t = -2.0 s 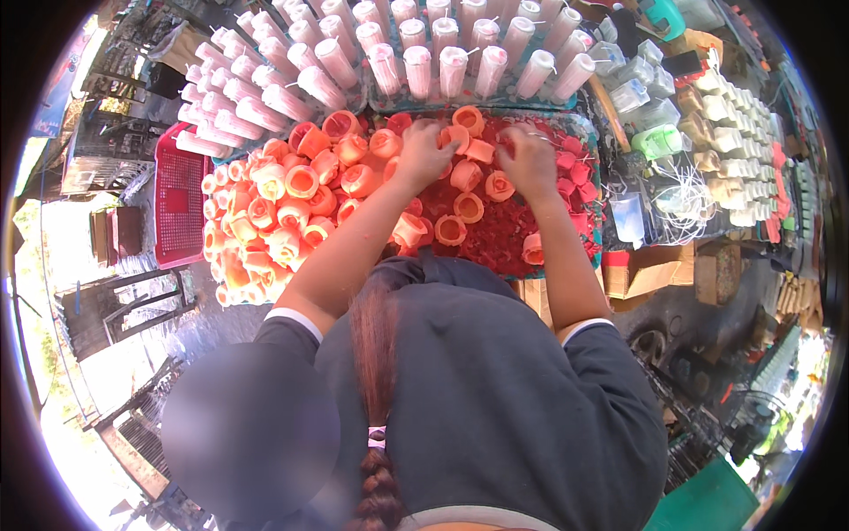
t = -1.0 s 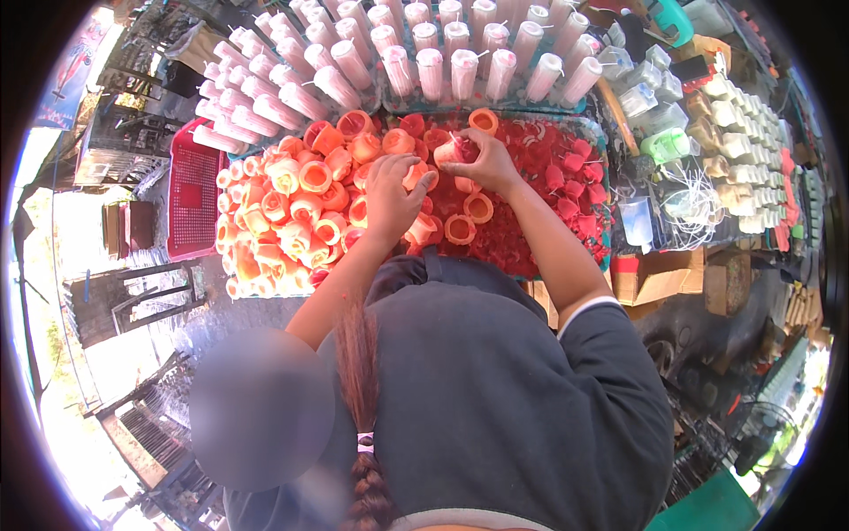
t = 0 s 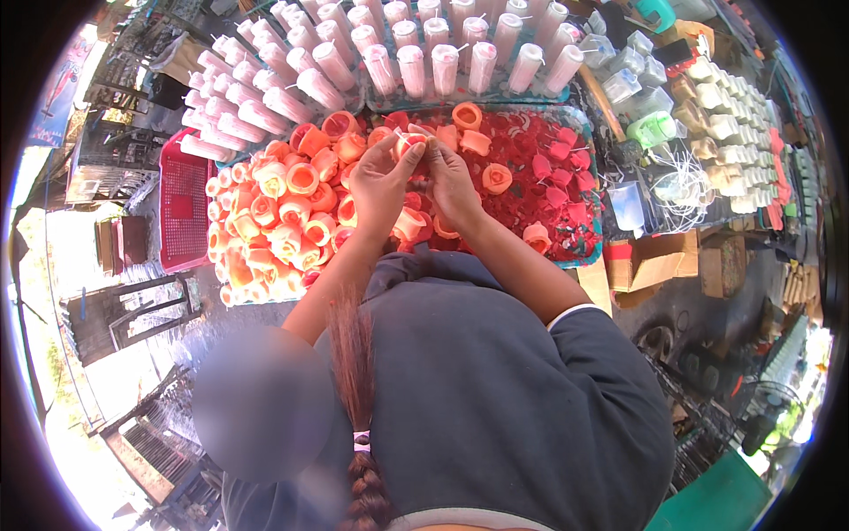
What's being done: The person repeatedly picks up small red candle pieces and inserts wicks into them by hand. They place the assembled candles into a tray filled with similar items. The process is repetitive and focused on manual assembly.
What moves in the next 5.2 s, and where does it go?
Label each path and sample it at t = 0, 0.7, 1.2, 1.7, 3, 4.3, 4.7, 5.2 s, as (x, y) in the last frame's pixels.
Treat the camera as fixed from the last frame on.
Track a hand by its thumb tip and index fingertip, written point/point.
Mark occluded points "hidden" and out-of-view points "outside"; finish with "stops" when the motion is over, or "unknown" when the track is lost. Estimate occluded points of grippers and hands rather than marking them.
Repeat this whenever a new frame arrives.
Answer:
orange silicone rose mold: (411, 143) (419, 143) (431, 139) (427, 128) (402, 151) (363, 121) hidden hidden
small red rose candle: (414, 143) (422, 145) (433, 139) (429, 127) (422, 168) (538, 172) hidden hidden
left hand: (416, 147)/(403, 133) (412, 143)/(413, 137) (429, 149)/(419, 121) (423, 141)/(411, 110) (400, 145)/(409, 145) (338, 105)/(344, 109) (463, 130)/(452, 121) (395, 126)/(388, 119)
right hand: (434, 140)/(411, 129) (447, 135)/(417, 133) (460, 129)/(428, 122) (456, 116)/(431, 108) (431, 136)/(415, 161) (512, 182)/(522, 179) (526, 149)/(539, 133) (408, 130)/(397, 119)

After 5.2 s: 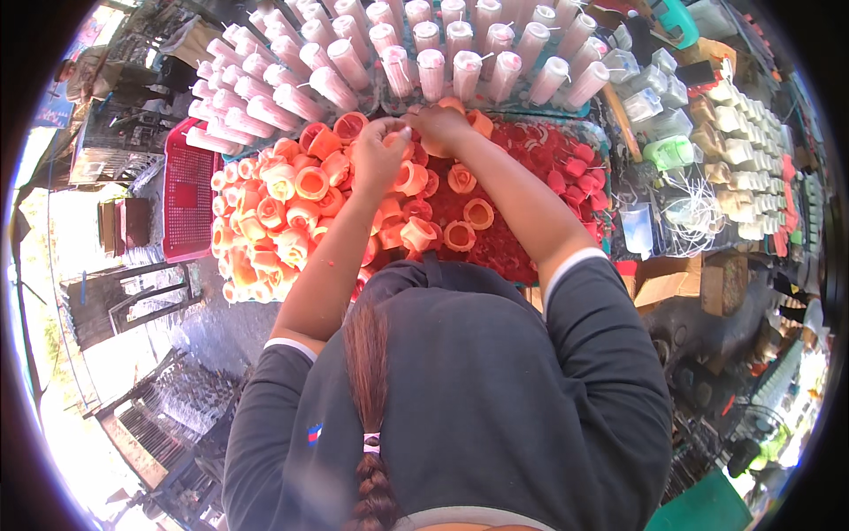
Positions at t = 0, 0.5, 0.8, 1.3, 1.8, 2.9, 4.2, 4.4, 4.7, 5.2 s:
orange silicone rose mold: (411, 128) (411, 124) (413, 143) (433, 158) (417, 157) (441, 148) (425, 158) (436, 173) (422, 164) (433, 175)
small red rose candle: hidden (410, 126) (415, 140) (434, 163) (417, 158) (439, 149) (428, 173) (427, 199) (434, 180) (441, 200)
left hand: (408, 132)/(402, 125) (410, 162)/(396, 147) (419, 151)/(409, 136) (420, 155)/(417, 139) (403, 142)/(410, 147) (421, 141)/(426, 144) (396, 142)/(423, 141) (407, 153)/(435, 156) (430, 163)/(422, 152) (426, 160)/(420, 155)
right hand: (421, 135)/(410, 123) (412, 134)/(409, 120) (431, 131)/(423, 124) (462, 143)/(434, 130) (437, 142)/(417, 136) (462, 133)/(445, 134) (447, 140)/(429, 141) (444, 152)/(428, 156) (459, 149)/(427, 182) (422, 217)/(410, 205)

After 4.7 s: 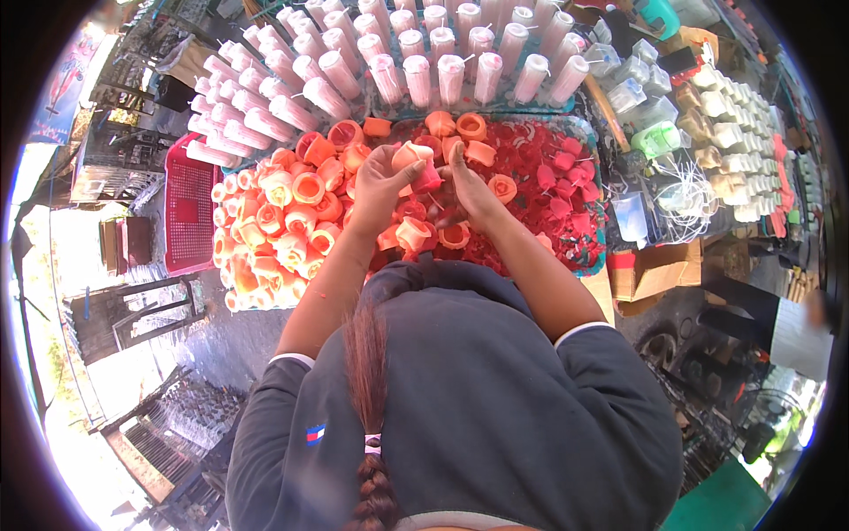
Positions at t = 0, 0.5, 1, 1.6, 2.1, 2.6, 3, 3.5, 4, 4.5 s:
orange silicone rose mold: (411, 159) (421, 166) (423, 167) (360, 93) hidden hidden hidden hidden hidden hidden
small red rose candle: (426, 178) (432, 196) (437, 196) (502, 198) hidden hidden hidden hidden hidden hidden
small red rose candle: hidden hidden hidden hidden hidden hidden hidden (399, 149) (414, 165) (397, 149)
left hand: (421, 162)/(413, 152) (416, 157)/(410, 153) (414, 148)/(413, 150) (349, 71)/(351, 76) (462, 135)/(450, 130) (390, 127)/(387, 126) (383, 161)/(375, 152) (392, 152)/(376, 128) (397, 168)/(389, 139) (405, 158)/(395, 135)
right hand: (449, 147)/(420, 182) (415, 213)/(403, 202) (429, 205)/(417, 209) (484, 203)/(490, 205) (541, 164)/(551, 147) (418, 161)/(397, 155) (407, 162)/(401, 142) (410, 141)/(398, 125) (434, 132)/(408, 144) (421, 134)/(397, 134)

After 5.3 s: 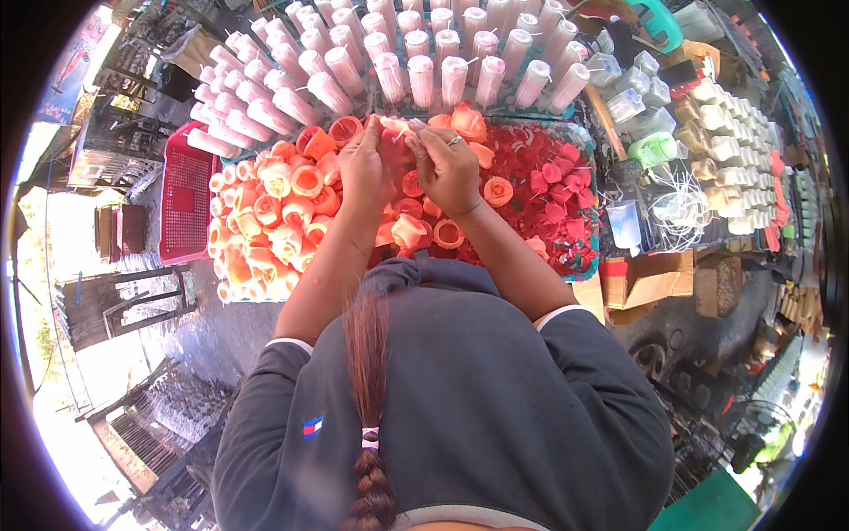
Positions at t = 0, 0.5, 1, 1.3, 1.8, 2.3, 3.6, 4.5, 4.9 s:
orange silicone rose mold: (394, 137) (407, 159) (402, 150) (416, 168) (390, 152) hidden hidden hidden hidden
small red rose candle: (397, 149) (423, 171) (426, 164) (426, 196) (429, 203) (583, 172) hidden hidden hidden
small red rose candle: hidden hidden hidden hidden hidden hidden hidden (444, 164) (426, 148)
left hand: (371, 117)/(388, 122) (379, 138)/(403, 138) (415, 153)/(402, 144) (417, 155)/(411, 152) (351, 132)/(365, 131) (407, 133)/(399, 136) (432, 186)/(412, 157) (430, 154)/(426, 139) (431, 146)/(427, 134)
right hand: (413, 142)/(415, 129) (426, 140)/(418, 144) (439, 139)/(419, 170) (416, 201)/(402, 206) (415, 226)/(410, 221) (571, 178)/(588, 166) (432, 175)/(432, 151) (464, 133)/(430, 131) (446, 139)/(422, 137)

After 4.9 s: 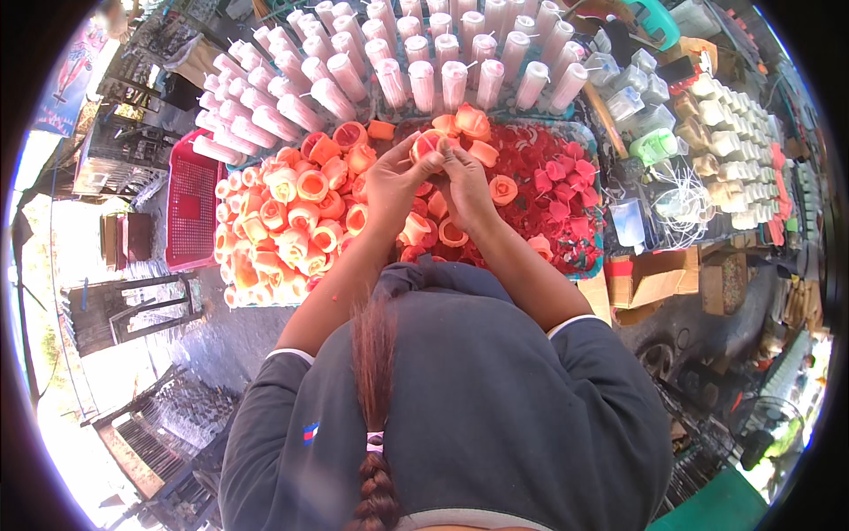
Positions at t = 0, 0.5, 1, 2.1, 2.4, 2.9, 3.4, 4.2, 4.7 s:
orange silicone rose mold: (428, 149) (430, 149) (435, 178) (419, 175) (420, 157) (403, 174) (438, 167) (415, 168) (421, 167)
small red rose candle: (428, 150) (430, 153) (441, 178) (419, 177) (419, 158) (430, 161) (440, 164) (417, 183) (434, 184)
left hand: (433, 148)/(429, 136) (439, 157)/(424, 129) (451, 198)/(409, 136) (431, 178)/(425, 157) (430, 163)/(423, 140) (407, 165)/(417, 161) (434, 171)/(434, 154) (388, 146)/(410, 150) (435, 167)/(423, 162)
right hand: (448, 140)/(425, 139) (449, 137)/(431, 127) (446, 164)/(430, 162) (436, 159)/(418, 158) (434, 144)/(430, 149) (418, 161)/(407, 154) (446, 149)/(434, 152) (437, 157)/(425, 162) (442, 164)/(434, 185)

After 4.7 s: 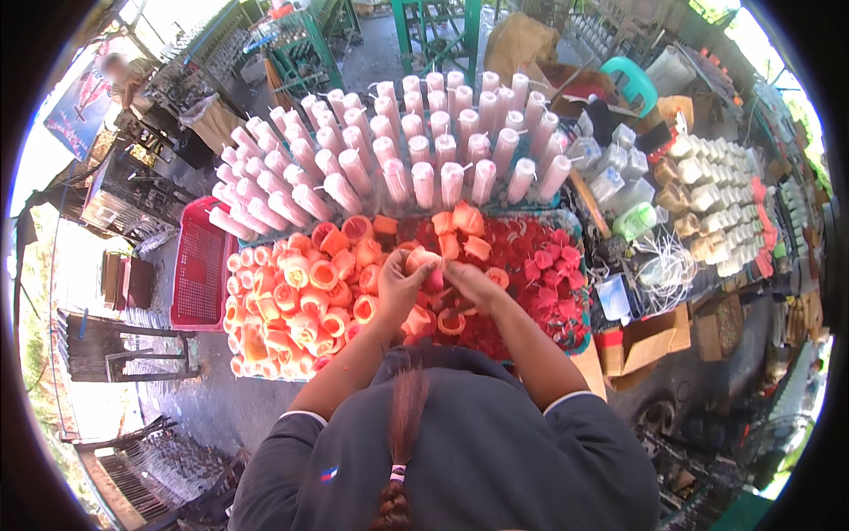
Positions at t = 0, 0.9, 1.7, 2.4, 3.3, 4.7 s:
orange silicone rose mold: (422, 263) (434, 282) (428, 278) (431, 277) hidden hidden
small red rose candle: (434, 279) (440, 309) (443, 302) (444, 314) (561, 263) hidden
left hand: (434, 263)/(424, 258) (416, 257)/(425, 264) (417, 240)/(416, 249) (424, 231)/(419, 242) (417, 240)/(403, 225) (424, 290)/(417, 270)
right hand: (441, 261)/(433, 278) (423, 319)/(419, 300) (441, 306)/(438, 325) (437, 317)/(441, 336) (552, 267)/(566, 247) (424, 302)/(433, 265)

